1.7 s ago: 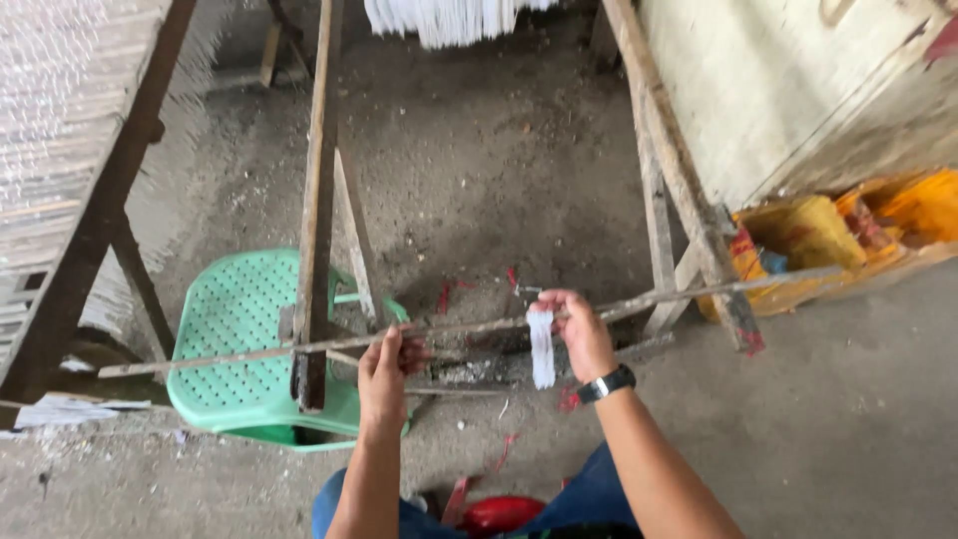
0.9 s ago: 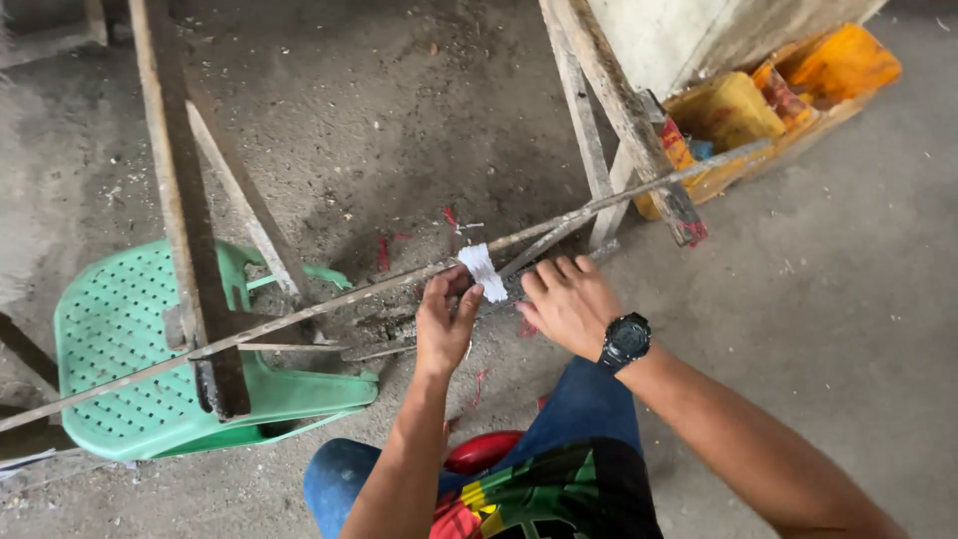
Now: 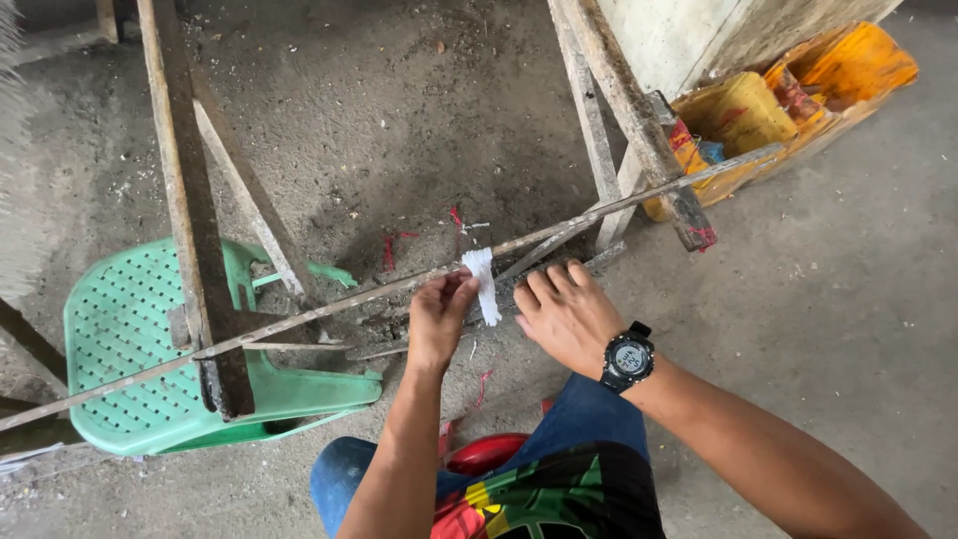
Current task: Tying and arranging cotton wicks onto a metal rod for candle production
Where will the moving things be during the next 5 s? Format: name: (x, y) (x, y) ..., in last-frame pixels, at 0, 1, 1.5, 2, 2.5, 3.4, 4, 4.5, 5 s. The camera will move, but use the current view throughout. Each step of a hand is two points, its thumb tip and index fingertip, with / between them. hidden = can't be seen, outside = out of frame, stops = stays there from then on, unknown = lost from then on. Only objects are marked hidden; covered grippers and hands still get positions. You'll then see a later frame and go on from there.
long thin rod: (407, 283) (445, 267) (438, 274) (436, 277) (420, 282) (395, 291) (405, 287) (410, 300) (410, 300)
bundle of white cotton wicks: (482, 283) (459, 309) (482, 314) (470, 321) (464, 301) (452, 333) (464, 301) (415, 357) (415, 357)
left hand: (480, 280)/(478, 277) (473, 283)/(467, 280) (506, 277)/(497, 272) (497, 283)/(498, 279) (472, 289)/(467, 279) (440, 278)/(450, 289) (434, 330)/(441, 329) (448, 340)/(448, 338) (439, 344)/(440, 338)
right hand: (520, 315)/(527, 294) (530, 220)/(497, 229) (533, 221)/(502, 223) (537, 222)/(499, 219) (539, 220)/(500, 218) (532, 222)/(495, 229) (554, 233)/(535, 224) (448, 327)/(449, 321) (452, 333)/(450, 337)

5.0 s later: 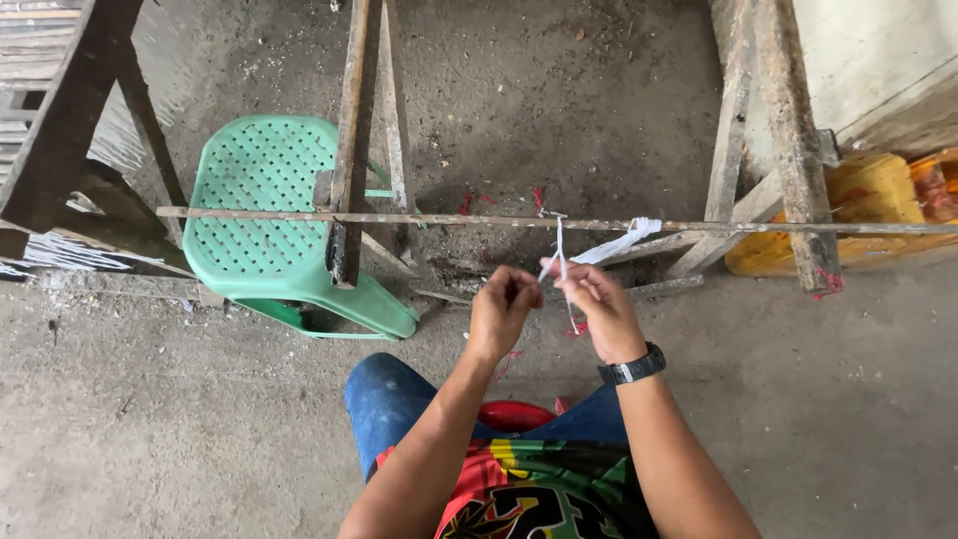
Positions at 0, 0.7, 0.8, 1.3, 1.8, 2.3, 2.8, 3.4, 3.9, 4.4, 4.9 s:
long thin rod: (584, 223) (584, 223) (584, 223) (566, 215) (568, 220) (567, 222) (574, 222) (585, 222) (590, 222) (586, 222) (608, 225)
single white cotton wick: (548, 268) (531, 236) (510, 233) (490, 231) (413, 230) (427, 294) (396, 295) (384, 297) (386, 301) (390, 292) (374, 273)
single white cotton wick: (569, 299) (577, 251) (593, 248) (608, 252) (621, 255) (619, 258) (631, 259) (647, 260) (655, 257) (655, 255) (635, 273)
left hand: (535, 289)/(537, 285) (514, 241)/(524, 248) (493, 237)/(506, 243) (479, 243)/(489, 246) (410, 231)/(428, 231) (368, 241)/(375, 223) (351, 257)/(352, 232) (345, 260)/(335, 233) (352, 261)/(352, 239) (350, 259)/(341, 233) (398, 305)/(380, 293)
right hand: (561, 280)/(555, 284) (590, 262)/(595, 255) (601, 254)/(608, 247) (631, 215)/(609, 206) (647, 219)/(627, 217) (650, 220)/(632, 221) (664, 220)/(649, 227) (686, 222)/(668, 228) (697, 221)/(671, 231) (697, 221)/(674, 232) (672, 243)/(645, 234)

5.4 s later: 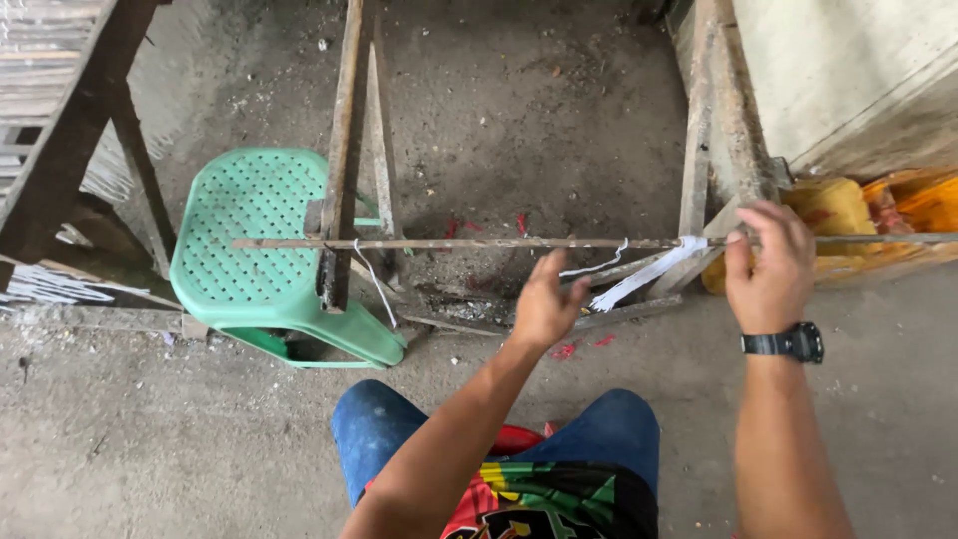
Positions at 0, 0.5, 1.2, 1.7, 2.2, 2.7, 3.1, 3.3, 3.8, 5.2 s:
long thin rod: (606, 243) (594, 240) (585, 237) (584, 238) (635, 246) (611, 244) (589, 245) stops
bundle of white cotton wicks: (650, 273) (650, 273) (650, 273) (650, 273) (650, 273) (669, 259) (665, 265) (666, 261) (662, 263) (655, 272)
single white cotton wick: (596, 266) (539, 298) (387, 288) (396, 281) (398, 271) stops
left hand: (586, 279)/(572, 243) (528, 265)/(543, 271) (355, 267)/(373, 260) (417, 318)/(421, 334) (605, 289)/(600, 286) (669, 264)/(663, 262) (657, 265)/(653, 262) (647, 268)/(648, 265) (644, 273)/(652, 282) (377, 293)/(390, 286)
right hand: (740, 237)/(739, 217) (728, 249)/(721, 228) (724, 246)/(718, 226) (717, 239)/(718, 223) (721, 249)/(728, 226) (724, 243)/(730, 220) (719, 245)/(724, 221) (708, 254)/(721, 223) (684, 253)/(719, 233) (691, 247)/(718, 237)

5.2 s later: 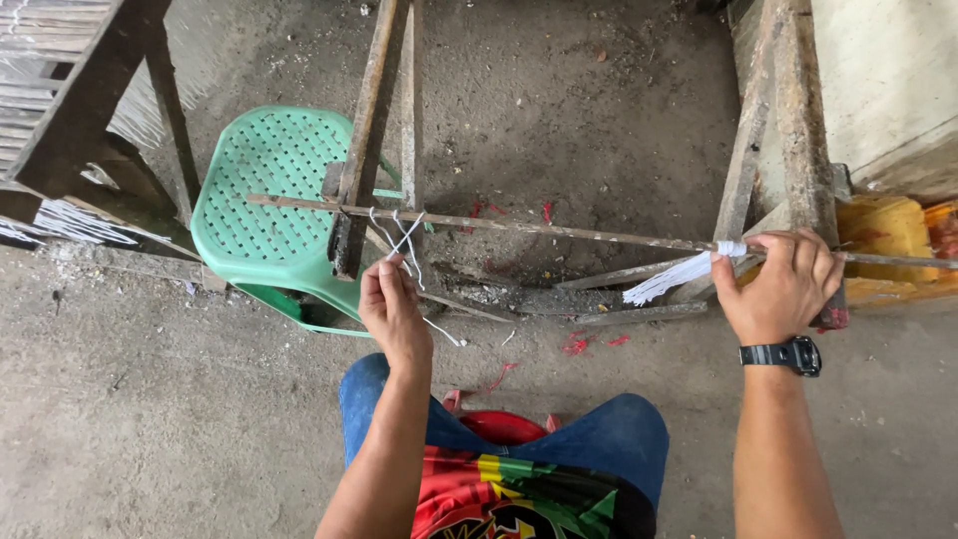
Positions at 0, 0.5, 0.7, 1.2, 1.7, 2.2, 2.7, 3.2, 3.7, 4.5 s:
bundle of white cotton wicks: (678, 274) (678, 274) (678, 274) (678, 274) (709, 259) (697, 269) (674, 275) (682, 274) (658, 291) (683, 276)
single white cotton wick: (394, 258) (391, 253) (406, 271) (423, 256) stops
left hand: (385, 266)/(399, 260) (379, 262)/(397, 256) (403, 281)/(418, 280) (478, 338)/(476, 348) (697, 269)/(682, 262) (680, 270)/(678, 267) (647, 268)/(650, 262) (667, 267)/(651, 269) (682, 282)/(670, 270) (654, 277)/(658, 269)
right hand: (724, 254)/(755, 245) (725, 256)/(757, 247) (725, 256)/(757, 248) (719, 263)/(759, 246) (719, 268)/(760, 242) (718, 268)/(758, 242) (718, 270)/(754, 240) (729, 280)/(734, 265) (681, 267)/(688, 260) (714, 282)/(725, 270)

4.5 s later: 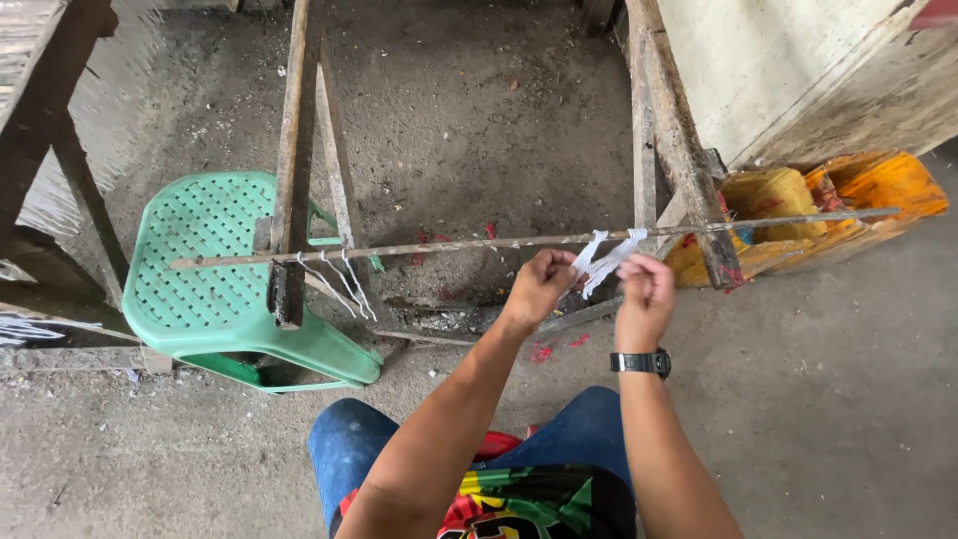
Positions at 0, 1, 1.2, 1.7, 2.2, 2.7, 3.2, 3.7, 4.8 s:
bundle of white cotton wicks: (602, 264) (592, 295) (598, 291) (581, 298) (579, 298) (592, 292) (600, 271) (584, 283) (592, 282)
right hand: (629, 264)/(635, 253) (618, 248)/(611, 247) (630, 247)/(623, 246) (581, 270)/(587, 263) (590, 266)/(595, 265) (618, 250)/(617, 254) (627, 263)/(644, 253) (594, 266)/(596, 265) (595, 270)/(597, 271)

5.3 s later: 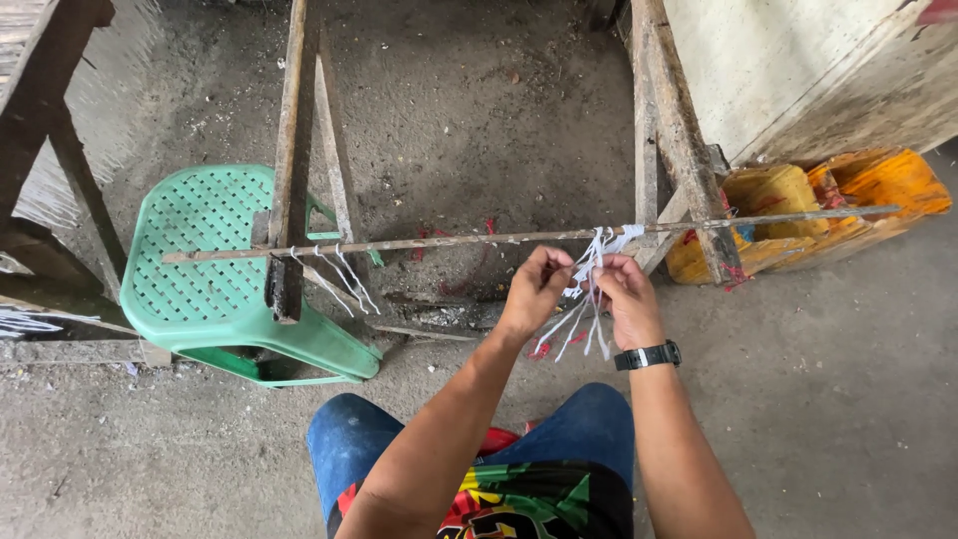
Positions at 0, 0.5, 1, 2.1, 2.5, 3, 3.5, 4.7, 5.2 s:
single white cotton wick: hidden hidden hidden hidden (524, 334) (520, 312) (408, 314) (393, 297) (371, 273)
left hand: (571, 270)/(573, 263) (578, 274)/(582, 264) (582, 270)/(579, 266) (569, 255)/(578, 259) (573, 261)/(579, 270) (511, 255)/(527, 254) (384, 267)/(401, 264) (435, 351)/(428, 363) (578, 287)/(571, 255)
right hand: (596, 271)/(599, 262) (596, 275)/(596, 271) (595, 279)/(593, 270) (595, 256)/(593, 251) (609, 235)/(599, 242) (612, 233)/(609, 242) (612, 233)/(612, 239) (587, 257)/(586, 246) (609, 268)/(597, 259)

